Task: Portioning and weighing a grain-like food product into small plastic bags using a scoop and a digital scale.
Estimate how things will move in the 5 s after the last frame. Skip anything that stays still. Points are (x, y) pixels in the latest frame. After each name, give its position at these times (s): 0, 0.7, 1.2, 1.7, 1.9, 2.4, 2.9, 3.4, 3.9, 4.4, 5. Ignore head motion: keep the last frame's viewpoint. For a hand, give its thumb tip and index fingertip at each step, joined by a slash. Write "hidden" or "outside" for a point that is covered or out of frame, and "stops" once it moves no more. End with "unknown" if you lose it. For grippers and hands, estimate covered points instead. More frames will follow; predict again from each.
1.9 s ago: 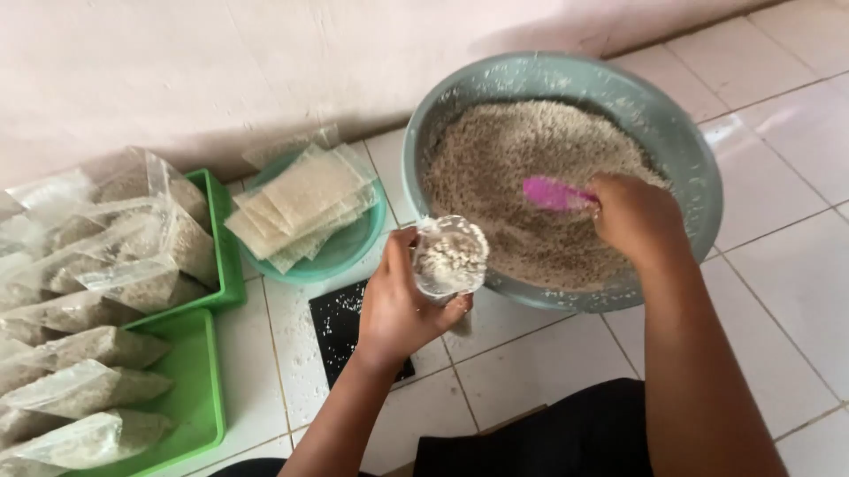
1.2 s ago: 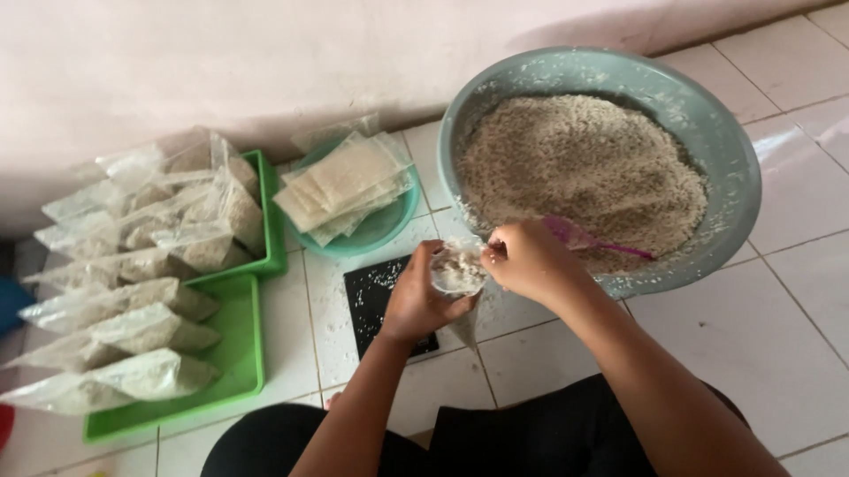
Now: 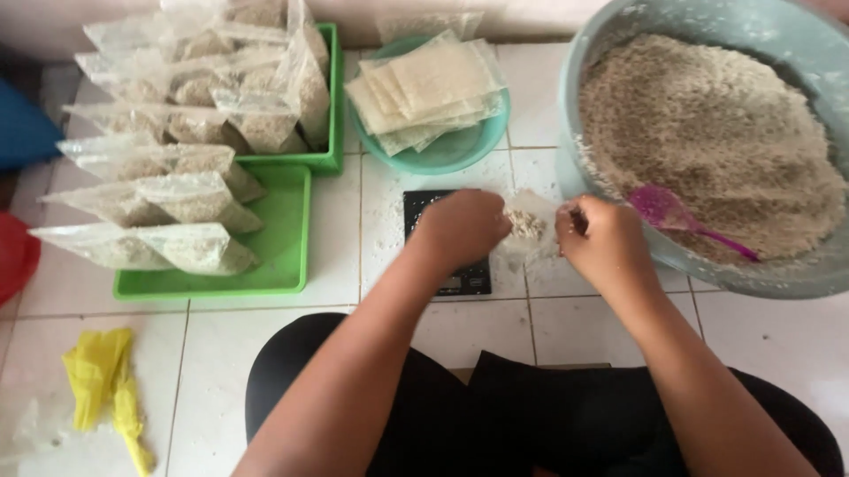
clear zip bag of grain: (528, 225) (452, 226) (449, 225) (489, 215) (532, 214) (539, 222) (525, 217) (460, 230) stops
left hand: (500, 219)/(495, 221) (451, 205)/(430, 217) (447, 205)/(421, 216) (473, 197)/(459, 207) (510, 198)/(497, 210) (513, 210)/(506, 219) (498, 201)/(489, 206) (449, 218)/(429, 229) (448, 215)/(426, 226) (442, 218)/(423, 230) (441, 213)/(423, 222)
right hand: (559, 216)/(567, 219) (480, 209)/(491, 210) (479, 210)/(491, 214) (526, 202)/(528, 210) (569, 202)/(570, 213) (569, 217)/(575, 231) (561, 205)/(567, 208) (493, 215)/(500, 220) (480, 218)/(495, 223) stops

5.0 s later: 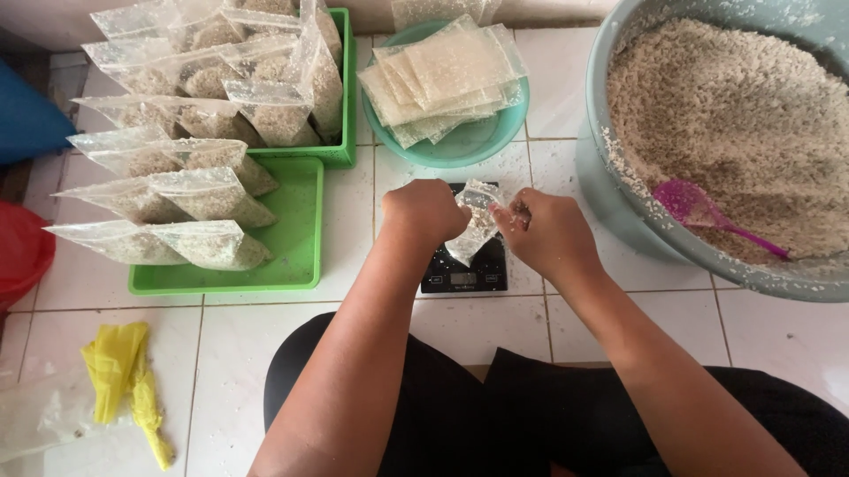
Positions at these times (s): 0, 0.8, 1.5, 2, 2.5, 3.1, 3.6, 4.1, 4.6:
pink plastic scoop: (711, 216) (704, 213) (699, 210) (692, 200) (683, 186) (725, 159) (575, 175) (506, 202) (538, 198)
left hand: (459, 210)/(440, 218) (433, 166)/(399, 192) (428, 174)/(395, 193) (430, 175)/(398, 193) (426, 179)/(391, 190) (446, 175)/(407, 189) (462, 201)/(427, 218) (454, 196)/(449, 199) (459, 181)/(425, 213)
right hand: (497, 213)/(512, 218) (610, 153)/(620, 152) (762, 237)/(739, 200) (742, 219)/(714, 209) (702, 192)/(688, 197) (756, 176)/(748, 178) (616, 183)/(609, 198) (543, 207)/(547, 233) (574, 210)/(579, 235)

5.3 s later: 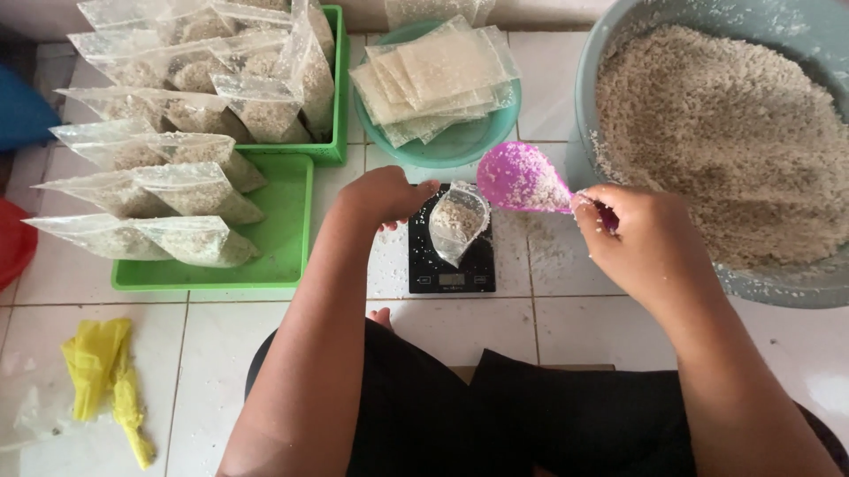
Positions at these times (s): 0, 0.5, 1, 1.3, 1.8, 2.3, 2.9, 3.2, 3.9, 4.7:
pink plastic scoop: (547, 189) (710, 178) (673, 192) (727, 179) (705, 164) (549, 188) (527, 203) stops
left hand: (438, 184)/(403, 219) (423, 172)/(395, 216) (429, 178)/(393, 202) (426, 174)/(390, 198) (432, 175)/(397, 212) (445, 177)/(414, 213) (472, 161)/(448, 163) (482, 177)/(454, 172) (485, 179)/(449, 161) (476, 180)/(455, 145)
right hand: (583, 206)/(583, 203) (739, 189)/(742, 193) (701, 203)/(689, 195) (759, 201)/(743, 202) (741, 178)/(722, 192) (592, 209)/(575, 200) (570, 219)/(561, 210) (567, 223)/(560, 213) stops

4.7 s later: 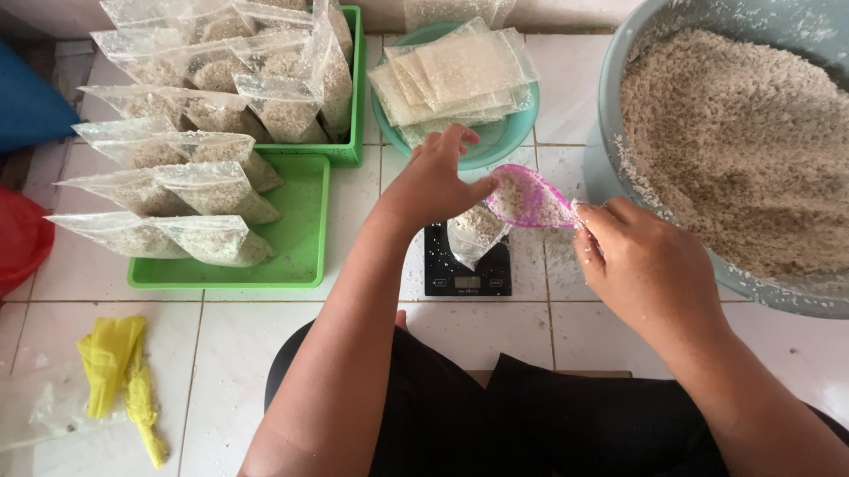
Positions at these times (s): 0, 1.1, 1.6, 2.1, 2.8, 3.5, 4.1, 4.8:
pink plastic scoop: (550, 205) (773, 131) (689, 206) (710, 210) stops
clear zip bag of grain: (475, 233) (475, 233) (475, 233) (475, 233) (500, 221) (496, 232) stops
left hand: (499, 182)/(477, 146) (482, 151)/(465, 146) (482, 159)/(466, 153) (420, 199)/(472, 169) (482, 236)/(504, 185) (492, 215)/(497, 205) (492, 216)/(494, 210) (478, 218)/(477, 209)
right hand: (594, 229)/(585, 222) (810, 166)/(773, 174) (706, 225)/(699, 217) (537, 236)/(546, 220) (553, 230)/(544, 215) (526, 228)/(526, 222) (530, 223)/(525, 220) (544, 225)/(541, 220)

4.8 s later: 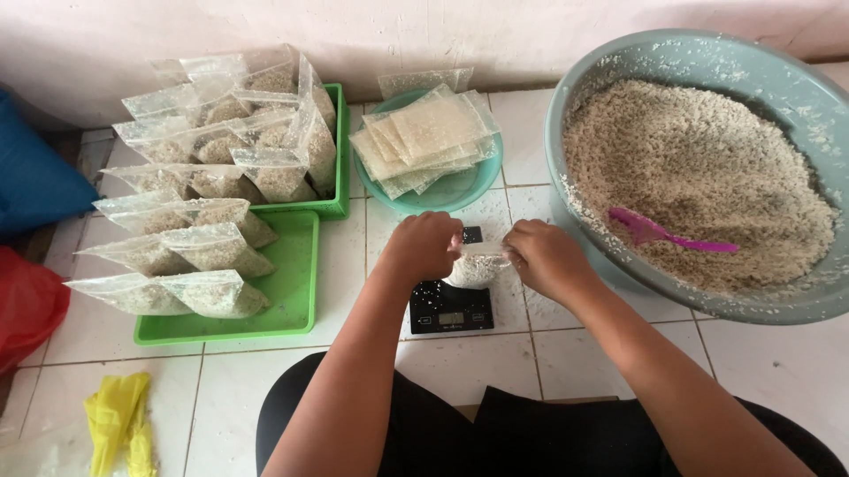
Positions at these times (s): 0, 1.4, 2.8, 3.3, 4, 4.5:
clear zip bag of grain: (475, 266) (387, 225) (268, 212) (282, 220) (291, 226) (266, 221)
left hand: (453, 256)/(451, 248) (362, 214)/(367, 206) (225, 193)/(241, 194) (243, 208)/(260, 192) (281, 212)/(294, 201) (300, 232)/(289, 234)
right hand: (512, 258)/(510, 254) (550, 316)/(546, 290) (536, 318)/(524, 290) (537, 322)/(524, 292) stops

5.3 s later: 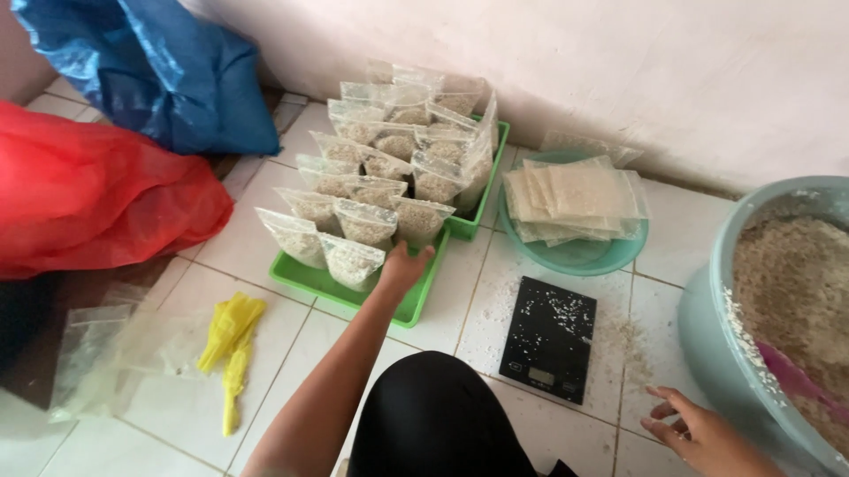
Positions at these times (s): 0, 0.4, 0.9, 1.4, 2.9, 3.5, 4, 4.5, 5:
empty clear zip bag: (597, 192) (597, 192) (597, 192) (597, 192) (597, 192) (598, 186) (664, 212) (730, 363) (685, 351)
left hand: (432, 247)/(401, 242) (375, 305)/(343, 309) (377, 293)/(303, 270) (371, 285)/(309, 260) (577, 223)/(572, 162) (577, 221)/(573, 156) (664, 264)/(593, 216) (719, 451)/(652, 333) (735, 417)/(668, 290)
right hand: (642, 417)/(644, 396) (640, 415)/(644, 393) (643, 418)/(643, 393) (636, 414)/(642, 395) (625, 429)/(628, 393) (625, 425)/(627, 394) (680, 379)/(689, 338) (776, 408)/(791, 387) (692, 394)/(700, 393)

